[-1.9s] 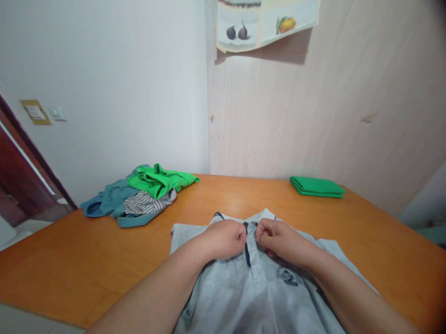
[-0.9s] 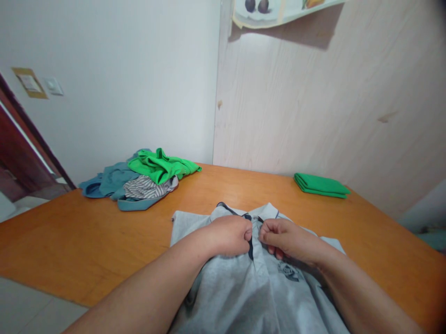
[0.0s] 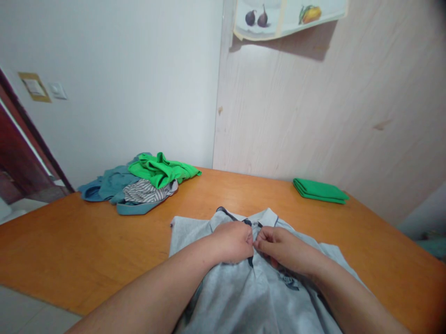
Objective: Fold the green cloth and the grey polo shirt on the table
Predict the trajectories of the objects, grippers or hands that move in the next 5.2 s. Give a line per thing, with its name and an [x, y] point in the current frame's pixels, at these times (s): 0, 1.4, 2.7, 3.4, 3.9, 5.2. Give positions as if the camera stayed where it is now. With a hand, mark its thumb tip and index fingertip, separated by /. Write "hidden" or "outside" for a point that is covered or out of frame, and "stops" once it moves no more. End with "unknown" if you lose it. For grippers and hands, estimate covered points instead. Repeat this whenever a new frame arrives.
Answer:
grey polo shirt: [254, 293] [257, 285] [256, 286] [256, 284] [255, 283] [251, 281]
left hand: [246, 249]/[249, 252] [253, 238]/[254, 241] [252, 240]/[255, 241] [257, 235]/[257, 236] [250, 236]/[253, 232] [252, 236]/[249, 220]
right hand: [256, 245]/[262, 251] [257, 239]/[260, 241] [261, 237]/[264, 239] [258, 239]/[259, 239] stops

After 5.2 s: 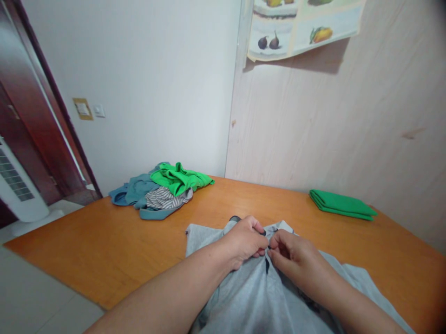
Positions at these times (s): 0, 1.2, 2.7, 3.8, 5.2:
left hand: [266, 248]/[263, 231] [262, 244]/[261, 230] [254, 232]/[260, 235] [266, 229]/[267, 232] [268, 231]/[271, 233]
right hand: [273, 252]/[274, 255] [272, 248]/[273, 252] [272, 235]/[271, 226] [272, 228]/[271, 230] [275, 229]/[275, 231]

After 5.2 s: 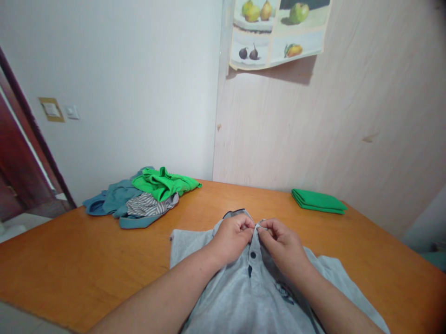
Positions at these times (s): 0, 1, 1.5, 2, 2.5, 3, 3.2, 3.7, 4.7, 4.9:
left hand: [253, 232]/[255, 233] [253, 231]/[250, 230] [249, 233]/[245, 223] [250, 235]/[248, 223] [249, 236]/[247, 221] [250, 234]/[248, 220] [250, 234]/[247, 219] [251, 234]/[247, 220] [250, 238]/[249, 225] [251, 237]/[248, 224]
right hand: [259, 228]/[259, 231] [258, 236]/[254, 240] [256, 237]/[254, 241] [257, 235]/[256, 239] [256, 236]/[257, 239] [258, 229]/[262, 229] [258, 229]/[262, 229] [257, 228]/[263, 229] [257, 231]/[262, 228] [259, 233]/[262, 227]

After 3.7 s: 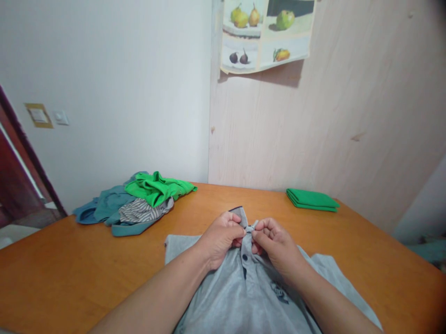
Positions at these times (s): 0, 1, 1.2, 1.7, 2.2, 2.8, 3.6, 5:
left hand: [245, 236]/[241, 222] [244, 240]/[243, 228] [246, 239]/[243, 226] [248, 241]/[243, 225] [246, 239]/[242, 225] [250, 241]/[246, 227] [245, 241]/[256, 237] [222, 230]/[225, 225]
right hand: [251, 230]/[258, 231] [251, 233]/[256, 229] [253, 235]/[256, 229] [253, 240]/[256, 230] [250, 237]/[252, 241] [249, 232]/[254, 243] [253, 231]/[258, 246] [265, 228]/[268, 229]

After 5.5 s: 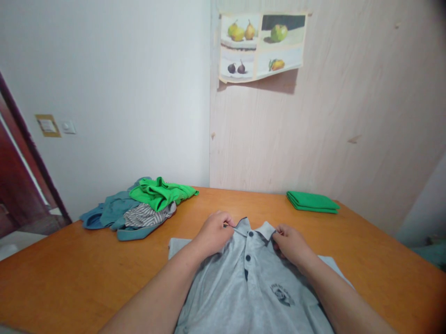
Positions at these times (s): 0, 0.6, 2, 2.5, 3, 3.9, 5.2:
left hand: [228, 230]/[233, 230] [247, 249]/[247, 252] [241, 231]/[234, 239] [221, 222]/[222, 216] [217, 221]/[217, 217] [220, 213]/[220, 207] [245, 260]/[245, 249]
right hand: [273, 237]/[274, 240] [272, 224]/[272, 226] [264, 235]/[261, 231] [257, 254]/[250, 257] [271, 233]/[274, 229] [274, 222]/[275, 226] [268, 243]/[261, 232]

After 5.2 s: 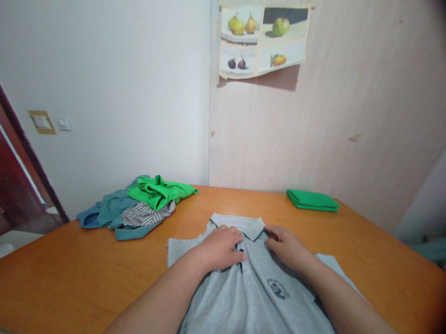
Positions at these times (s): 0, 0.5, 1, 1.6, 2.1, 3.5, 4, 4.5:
grey polo shirt: [249, 291] [249, 289] [247, 288] [251, 292] [249, 293] [255, 247] [240, 238] [239, 237]
left hand: [246, 259]/[246, 248] [243, 250]/[243, 244] [210, 218]/[211, 222] [219, 246]/[210, 236] [179, 224]/[175, 231] [180, 182]/[178, 176] [195, 257]/[193, 254] [182, 274]/[181, 277]
right hand: [268, 241]/[261, 231] [266, 240]/[262, 233] [272, 236]/[266, 230] [275, 235]/[268, 228] [285, 232]/[280, 229] [312, 190]/[307, 185] [304, 255]/[300, 256] [332, 329]/[329, 328]

